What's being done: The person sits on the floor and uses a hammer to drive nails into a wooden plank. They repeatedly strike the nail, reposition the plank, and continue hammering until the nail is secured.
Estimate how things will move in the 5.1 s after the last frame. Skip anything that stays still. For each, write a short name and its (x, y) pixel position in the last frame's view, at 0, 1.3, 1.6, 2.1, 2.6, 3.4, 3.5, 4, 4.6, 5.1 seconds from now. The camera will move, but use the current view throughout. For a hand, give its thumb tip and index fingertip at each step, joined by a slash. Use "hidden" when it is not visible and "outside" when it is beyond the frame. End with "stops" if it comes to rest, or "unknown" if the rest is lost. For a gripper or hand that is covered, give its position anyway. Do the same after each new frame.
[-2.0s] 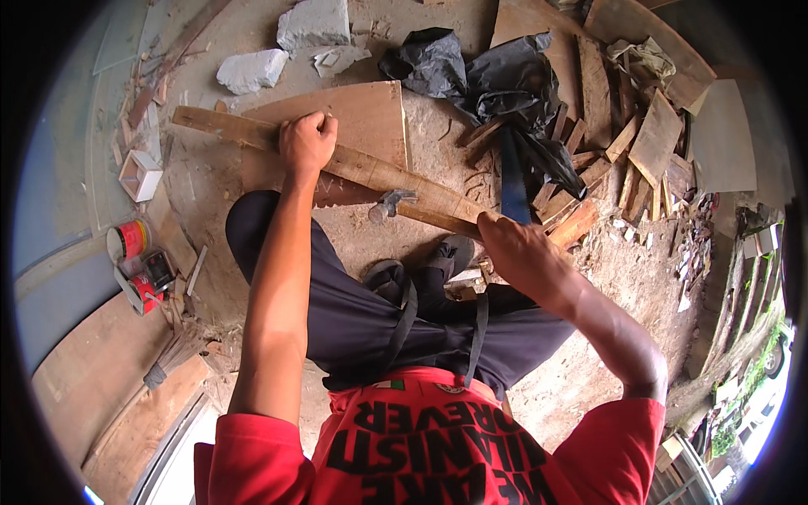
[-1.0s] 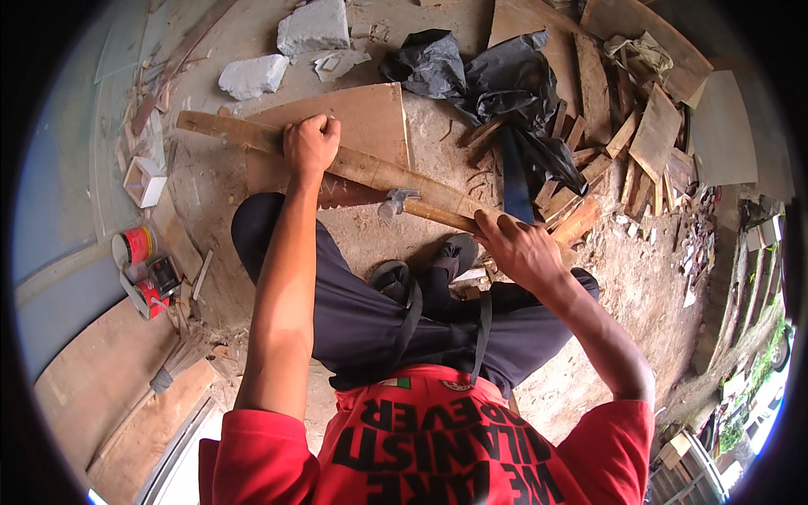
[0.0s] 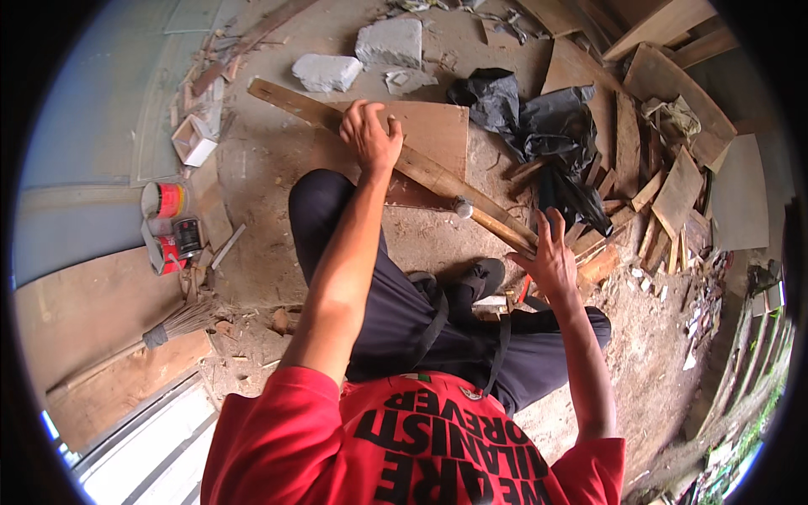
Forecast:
long wooden plank: (414, 164) (662, 132) (659, 141) (638, 138) (613, 113) (574, 58) (568, 56) (554, 42) (469, 36) (532, 51)
claw hammer with wooden handle: (499, 229) (598, 271) (581, 252) (561, 239) (539, 233) (558, 242) (551, 225) (536, 216) (522, 196) (554, 250)
left hand: (392, 118)/(376, 106) (696, 171)/(650, 120) (694, 175)/(651, 125) (677, 170)/(635, 114) (664, 143)/(616, 93) (632, 77)/(572, 33) (618, 78)/(573, 37) (590, 63)/(559, 31) (512, 51)/(497, 40) (559, 85)/(563, 46)
right hand: (514, 251)/(539, 219) (573, 297)/(581, 288) (561, 278)/(562, 269) (551, 266)/(545, 268) (525, 263)/(532, 264) (534, 264)/(528, 262) (528, 243)/(524, 243) (526, 233)/(522, 223) (513, 224)/(512, 228) (538, 281)/(538, 283)

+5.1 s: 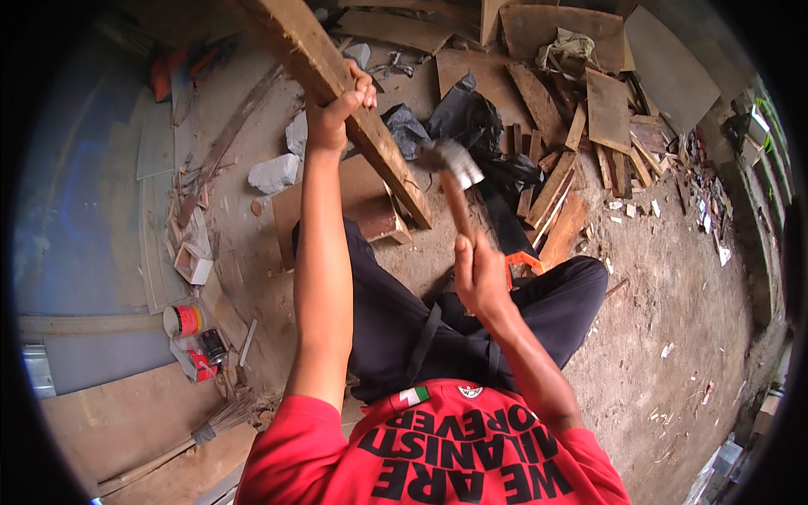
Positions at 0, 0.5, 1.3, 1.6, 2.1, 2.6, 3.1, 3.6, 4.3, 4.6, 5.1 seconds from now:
long wooden plank: (335, 88) (382, 78) (394, 65) (367, 88) (329, 188) (337, 236) (353, 251) (383, 266) (387, 249) (388, 246) (391, 244)
claw hammer with wooden handle: (458, 208) (477, 211) (458, 215) (476, 246) (473, 246) (441, 250) (461, 248) (462, 227) (445, 225) (442, 219) (427, 228)
left hand: (359, 95)/(356, 69) (398, 83)/(406, 57) (417, 72)/(422, 57) (385, 91)/(383, 95) (307, 148)/(314, 167) (286, 214)/(296, 234) (307, 240)/(325, 254) (329, 260)/(353, 272) (336, 243)/(360, 252) stops
right hand: (457, 240)/(465, 244) (471, 235)/(480, 235) (466, 242)/(477, 246) (473, 265)/(476, 281) (451, 283)/(478, 277) (468, 255)/(469, 243) (495, 245)/(487, 232) (482, 240)/(484, 224) (460, 240)/(467, 228) (457, 238)/(467, 230) (437, 247)/(450, 243)

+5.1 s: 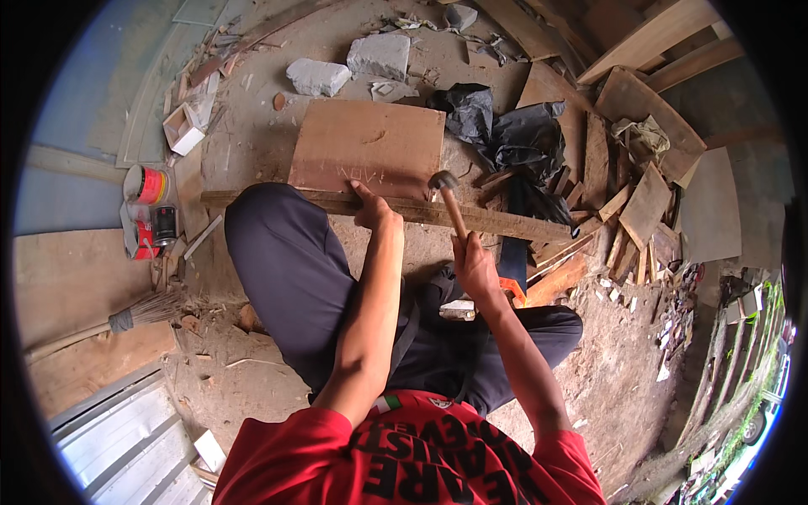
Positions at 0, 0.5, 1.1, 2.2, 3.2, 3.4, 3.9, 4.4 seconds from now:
long wooden plank: (404, 210) (404, 208) (407, 207) (403, 223) (421, 227) (424, 214) (434, 216) (407, 212)
claw hammer with wooden handle: (456, 217) (464, 222) (471, 207) (502, 259) (557, 272) (558, 256) (578, 246) (542, 291)
left hand: (353, 179)/(368, 198) (352, 179)/(366, 202) (351, 181)/(370, 200) (331, 208)/(350, 202) (352, 201)/(369, 206) (367, 195)/(380, 202) (371, 206)/(384, 197) (373, 202)/(372, 183)
right hand: (456, 240)/(469, 243) (456, 243)/(466, 247) (460, 239)/(471, 246) (476, 273)/(475, 282) (554, 256)/(545, 256) (552, 229)/(543, 235) (573, 233)/(561, 231) (544, 289)/(523, 286)

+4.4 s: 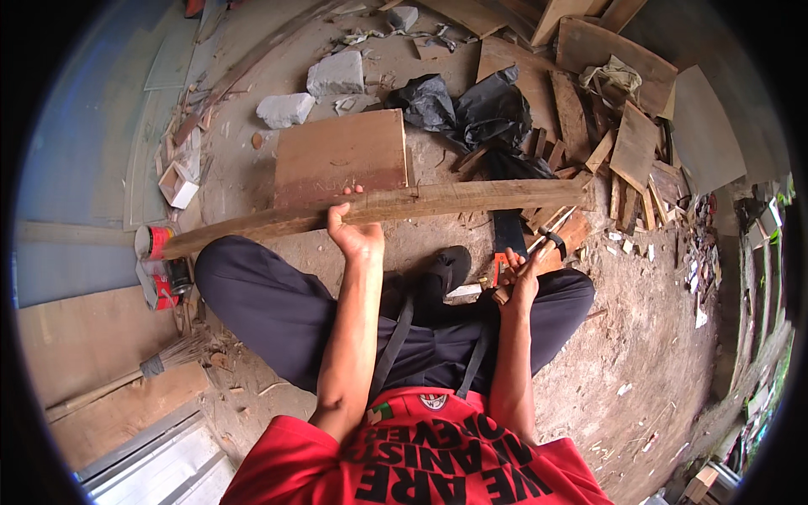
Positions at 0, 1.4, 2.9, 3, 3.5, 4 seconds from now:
long wooden plank: (379, 206) (313, 124) (383, 168) (381, 169) (388, 171) (403, 173)
claw hammer with wooden handle: (539, 256) (462, 225) (480, 217) (465, 204) (454, 202) (461, 206)
left hand: (344, 203)/(343, 188) (352, 134)/(338, 120) (326, 165)/(336, 176) (328, 165)/(341, 176) (406, 189)/(397, 153) (428, 189)/(411, 159)
right hand: (541, 253)/(520, 256) (451, 251)/(448, 264) (465, 239)/(462, 251) (456, 228)/(457, 239) (447, 226)/(453, 238) (458, 232)/(455, 246)

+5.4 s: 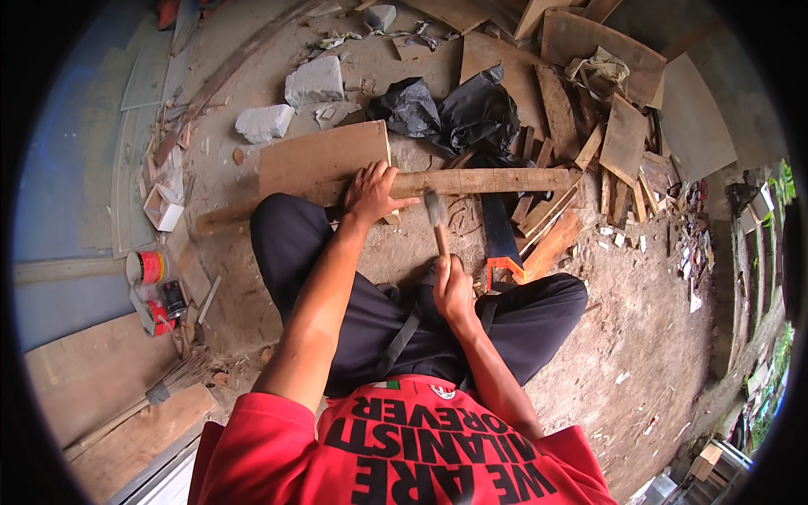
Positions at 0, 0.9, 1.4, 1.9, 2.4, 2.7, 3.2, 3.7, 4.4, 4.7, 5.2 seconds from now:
long wooden plank: (389, 184) (391, 185) (391, 184) (387, 183) (389, 181) (390, 178) (389, 177) (387, 177) (386, 176) (386, 174) (373, 189)
claw hammer with wooden handle: (441, 237) (476, 263) (484, 274) (476, 274) (466, 264) (445, 241) (435, 243) (443, 235) (494, 231) (420, 218) (475, 243)
left hand: (416, 202)/(394, 174) (413, 202)/(394, 173) (414, 200)/(394, 169) (410, 199)/(395, 169) (414, 198)/(394, 167) (414, 194)/(395, 163) (416, 190)/(396, 159) (415, 192)/(394, 163) (409, 192)/(389, 165) (404, 190)/(390, 162) (391, 152)/(384, 152)
right hand: (445, 260)/(443, 267) (443, 271)/(437, 273) (448, 286)/(440, 279) (447, 293)/(440, 284) (450, 295)/(440, 289) (446, 265)/(439, 284) (440, 260)/(438, 278) (446, 256)/(441, 279) (486, 259)/(457, 272) (428, 244)/(419, 263) (469, 261)/(457, 270)

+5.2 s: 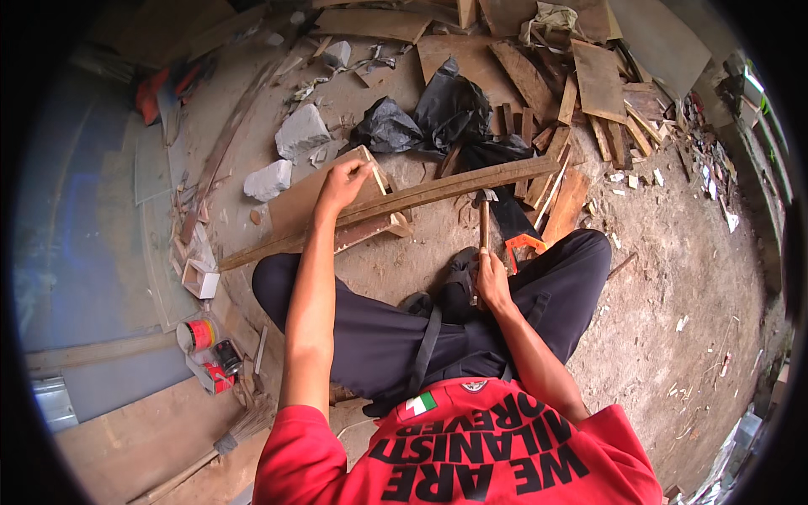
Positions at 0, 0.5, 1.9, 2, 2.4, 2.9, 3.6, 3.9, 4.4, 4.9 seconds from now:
long wooden plank: (372, 208) (390, 187) (381, 200) (381, 200) (385, 202) (383, 204) (383, 202) (386, 205) (378, 148) (329, 163)
claw hammer with wooden handle: (485, 230) (464, 229) (432, 225) (428, 223) (442, 221) (450, 214) (450, 211) (456, 216) (457, 190) (472, 233)
left hand: (377, 171)/(373, 173) (396, 189)/(382, 181) (397, 191)/(378, 191) (397, 191)/(379, 191) (401, 195)/(382, 191) (393, 193)/(381, 195) (400, 193)/(383, 191) (401, 214)/(373, 206) (384, 178)/(364, 184) (318, 150)/(320, 153)
right hand: (483, 249)/(476, 261) (458, 255)/(466, 256) (424, 252)/(427, 250) (416, 251)/(421, 249) (440, 246)/(441, 241) (456, 243)/(458, 240) (452, 238)/(457, 235) (458, 247)/(470, 242) (467, 226)/(456, 223) (478, 256)/(467, 248)

